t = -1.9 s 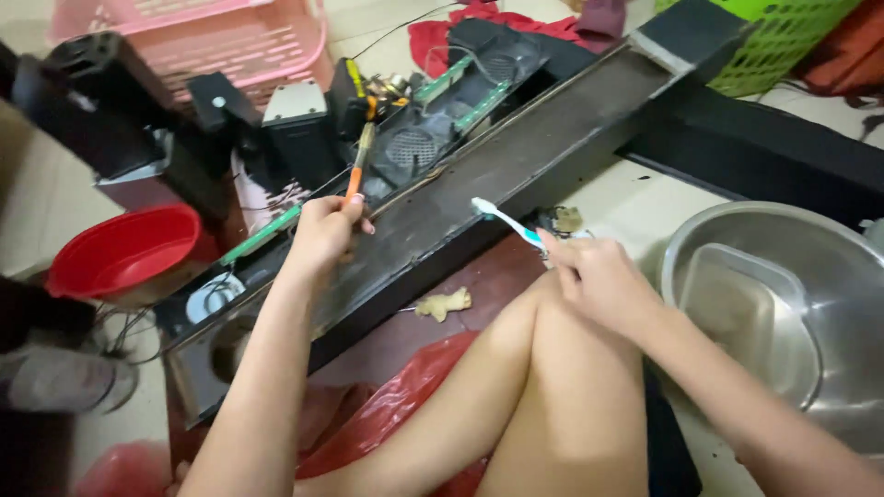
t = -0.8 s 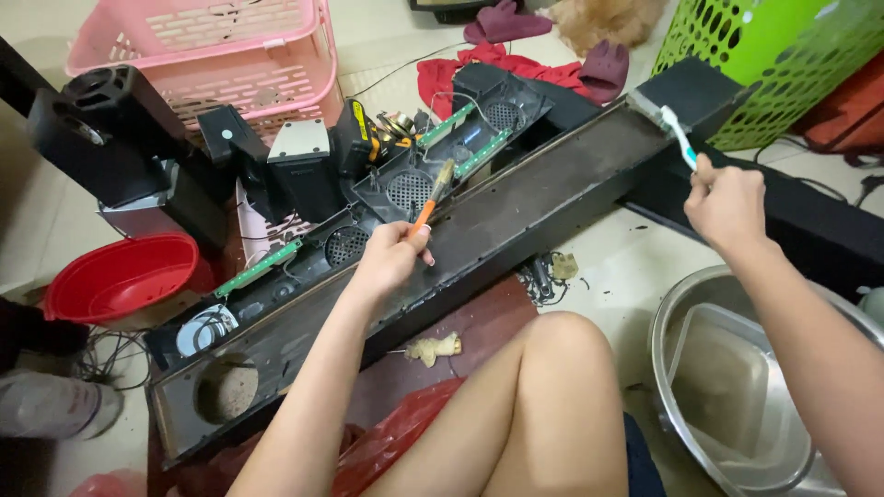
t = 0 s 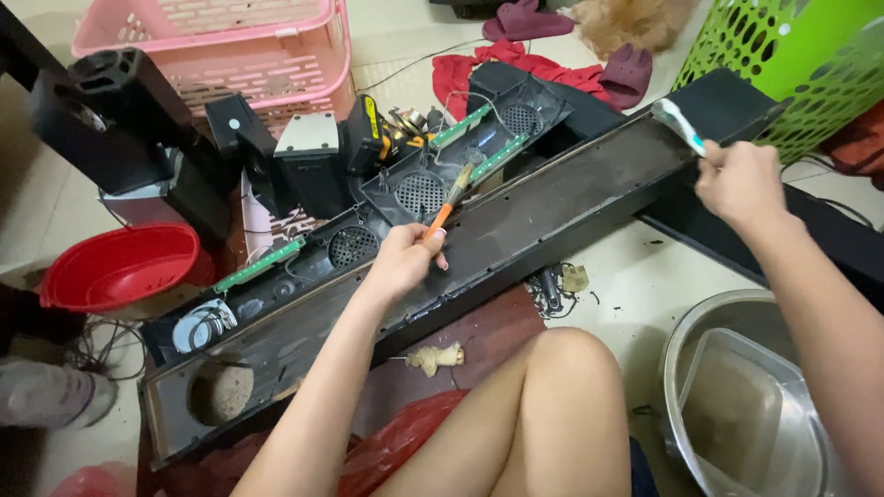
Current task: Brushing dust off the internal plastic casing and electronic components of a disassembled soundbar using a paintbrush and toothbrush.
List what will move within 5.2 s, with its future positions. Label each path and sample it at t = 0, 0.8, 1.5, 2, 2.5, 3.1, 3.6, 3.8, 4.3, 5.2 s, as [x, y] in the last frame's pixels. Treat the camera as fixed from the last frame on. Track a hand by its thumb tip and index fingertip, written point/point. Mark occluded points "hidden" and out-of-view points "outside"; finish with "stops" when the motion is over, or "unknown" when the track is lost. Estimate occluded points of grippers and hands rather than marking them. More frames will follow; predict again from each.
white and teal toothbrush: [693, 138] [709, 147] [746, 196] [682, 156] [768, 433] [734, 426] stops
orange-handled paintbrush: [446, 210] [438, 212] [429, 217] [431, 228] [490, 265] [504, 291] outside [872, 421] [834, 393] [743, 209]
left hand: [437, 233]/[442, 250] [429, 236]/[438, 250] [420, 239]/[430, 254] [422, 251]/[432, 267] [479, 269]/[505, 292] [509, 278]/[521, 291] [573, 319]/[591, 341] [562, 328]/[582, 354] [507, 321]/[530, 348] [375, 291]/[358, 269]
right hand: [714, 171]/[716, 163] [727, 187]/[727, 179] [760, 222]/[763, 242] [696, 187]/[697, 179] [787, 481]/[783, 473] [473, 358]/[514, 280] outside outside [865, 365]/[872, 389] [745, 212]/[760, 213]

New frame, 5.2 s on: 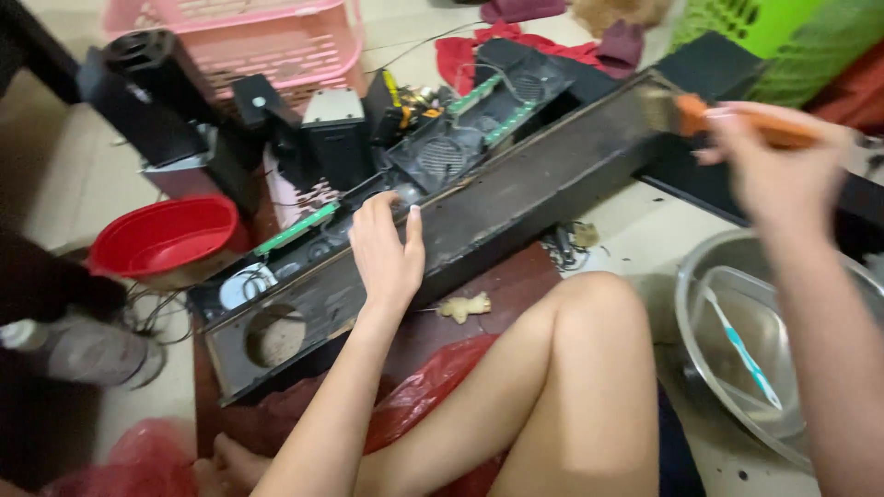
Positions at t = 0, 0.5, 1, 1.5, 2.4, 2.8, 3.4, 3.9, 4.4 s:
orange-handled paintbrush: [718, 119] [559, 135] [618, 105] [620, 100] [579, 129] [637, 80] [351, 267] [574, 167] [351, 260]
left hand: [415, 216]/[398, 198] [363, 249]/[331, 230] [368, 244]/[331, 228] [370, 243]/[334, 228] [367, 244]/[332, 230] [370, 242]/[332, 229] [220, 249]/[215, 236] [175, 330]/[161, 343] [195, 333]/[169, 352]
right hand: [720, 120]/[732, 120] [557, 135]/[568, 137] [623, 108]/[625, 103] [617, 108]/[627, 107] [589, 141]/[585, 131] [641, 94]/[654, 98] [336, 258]/[356, 273] [563, 126]/[554, 139] [345, 248]/[349, 260]

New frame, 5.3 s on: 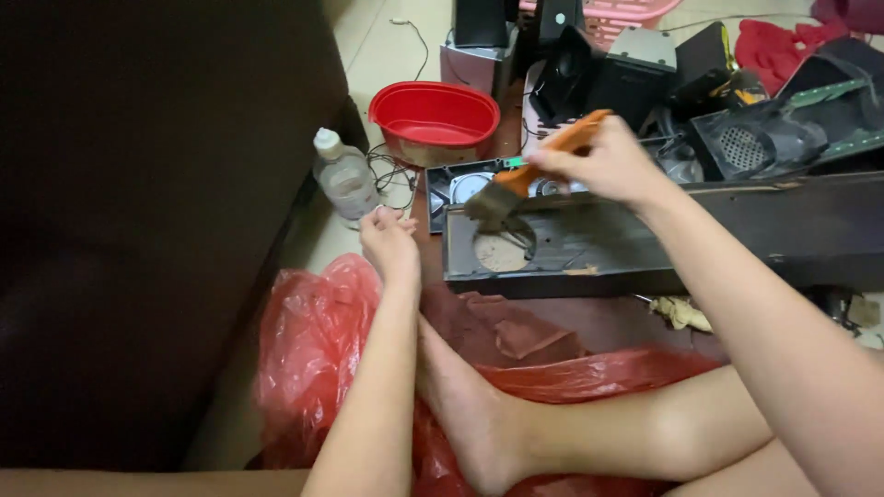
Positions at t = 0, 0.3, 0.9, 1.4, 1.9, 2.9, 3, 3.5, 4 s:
orange-handled paintbrush: [533, 168] [848, 168] [496, 242] [481, 251] [562, 207] outside outside outside outside
left hand: [381, 207]/[394, 209] [350, 212]/[390, 232] [357, 215]/[394, 221] [357, 217]/[394, 224] [393, 189]/[422, 202] outside outside outside outside
right hand: [533, 164]/[533, 164] [842, 147]/[868, 168] [486, 240]/[487, 239] [481, 258]/[475, 252] [557, 203]/[562, 221] outside outside outside outside

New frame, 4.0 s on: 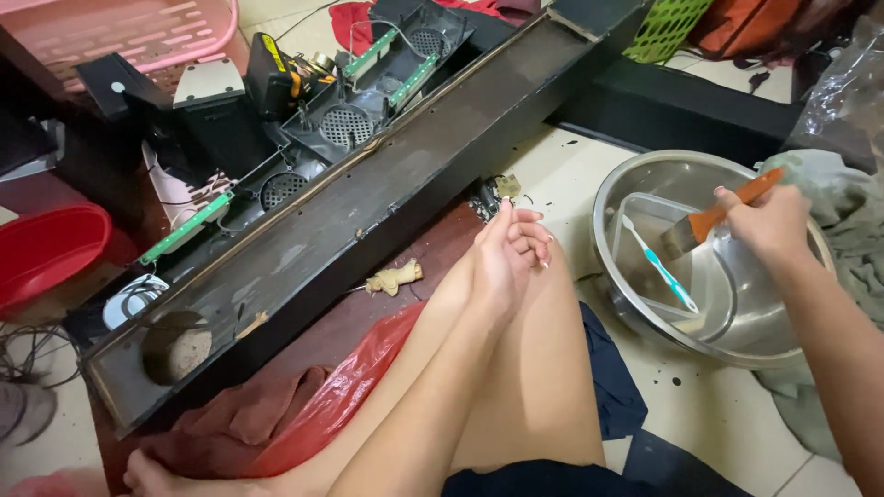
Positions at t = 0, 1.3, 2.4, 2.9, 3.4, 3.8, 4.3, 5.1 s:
orange-handled paintbrush: [716, 215] [761, 221] [459, 159] [315, 220] [259, 263] [195, 223] [164, 291] [153, 265]
left hand: [500, 202]/[535, 218] [497, 208]/[532, 224] [266, 242]/[291, 250] [21, 407]/[24, 404] [25, 415]/[52, 398] [19, 442]/[44, 426] outside outside
right hand: [728, 197]/[737, 213] [780, 206]/[791, 216] [485, 130]/[489, 147] [308, 194]/[325, 201] [247, 259]/[266, 272] [176, 221]/[200, 218] [142, 291]/[192, 298] [138, 250]/[148, 250]

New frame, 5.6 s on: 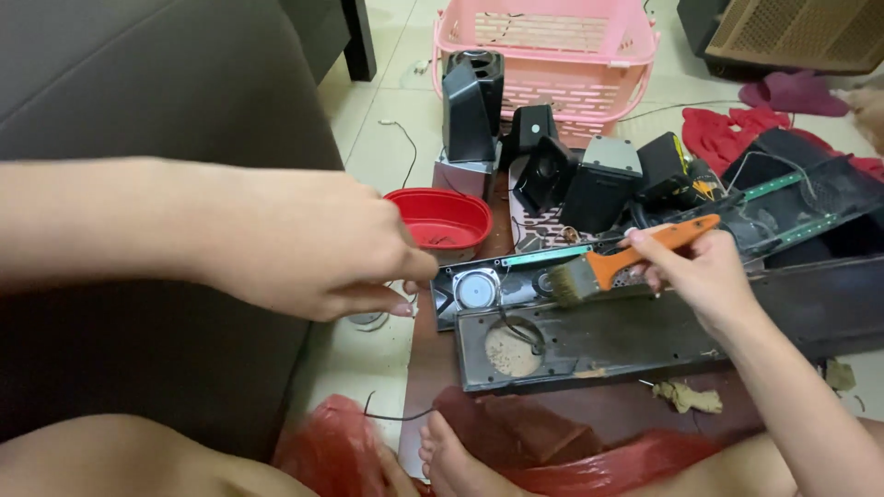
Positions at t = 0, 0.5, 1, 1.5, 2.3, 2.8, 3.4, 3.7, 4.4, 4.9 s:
orange-handled paintbrush: [626, 258] [633, 235] [639, 233] [655, 235] [675, 238] [719, 268] [558, 331] [534, 343] [510, 310] [505, 320]
left hand: [382, 306]/[376, 284] [314, 337]/[333, 337] [326, 345]/[318, 323] [317, 294]/[312, 269] [342, 279]/[348, 257] [389, 271]/[388, 262] [436, 393]/[437, 314] [400, 374]/[406, 311] [405, 379]/[426, 315] [407, 381]/[429, 318]
right hand: [642, 240]/[633, 245] [649, 208]/[640, 221] [661, 202]/[650, 217] [677, 207]/[663, 220] [699, 210]/[689, 219] [722, 264]/[727, 263] [562, 338]/[559, 328] [534, 350]/[526, 345] [505, 310]/[511, 316] [498, 320]/[503, 332]

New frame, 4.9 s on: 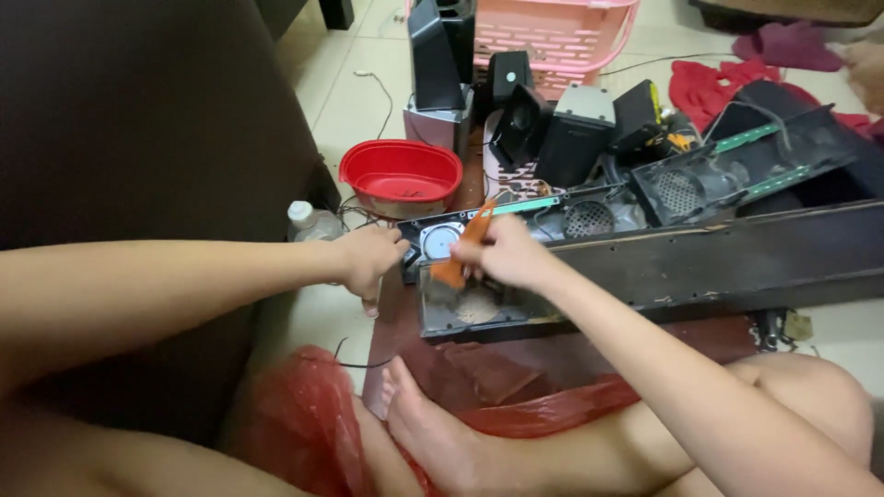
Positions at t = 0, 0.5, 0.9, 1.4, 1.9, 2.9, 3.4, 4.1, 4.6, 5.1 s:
orange-handled paintbrush: [463, 251] [463, 270] [476, 275] [516, 245] [489, 257] [690, 255] outside outside outside outside
left hand: [367, 318]/[391, 255] [378, 330]/[401, 260] [376, 319]/[402, 253] [386, 337]/[416, 249] [369, 335]/[398, 263] [631, 310]/[603, 206] [778, 304]/[769, 188] [788, 292]/[754, 181] stops
right hand: [455, 251]/[460, 264] [454, 267]/[462, 282] [473, 267]/[475, 279] [507, 238]/[511, 251] [479, 257]/[483, 268] [673, 262]/[672, 245] outside outside outside outside

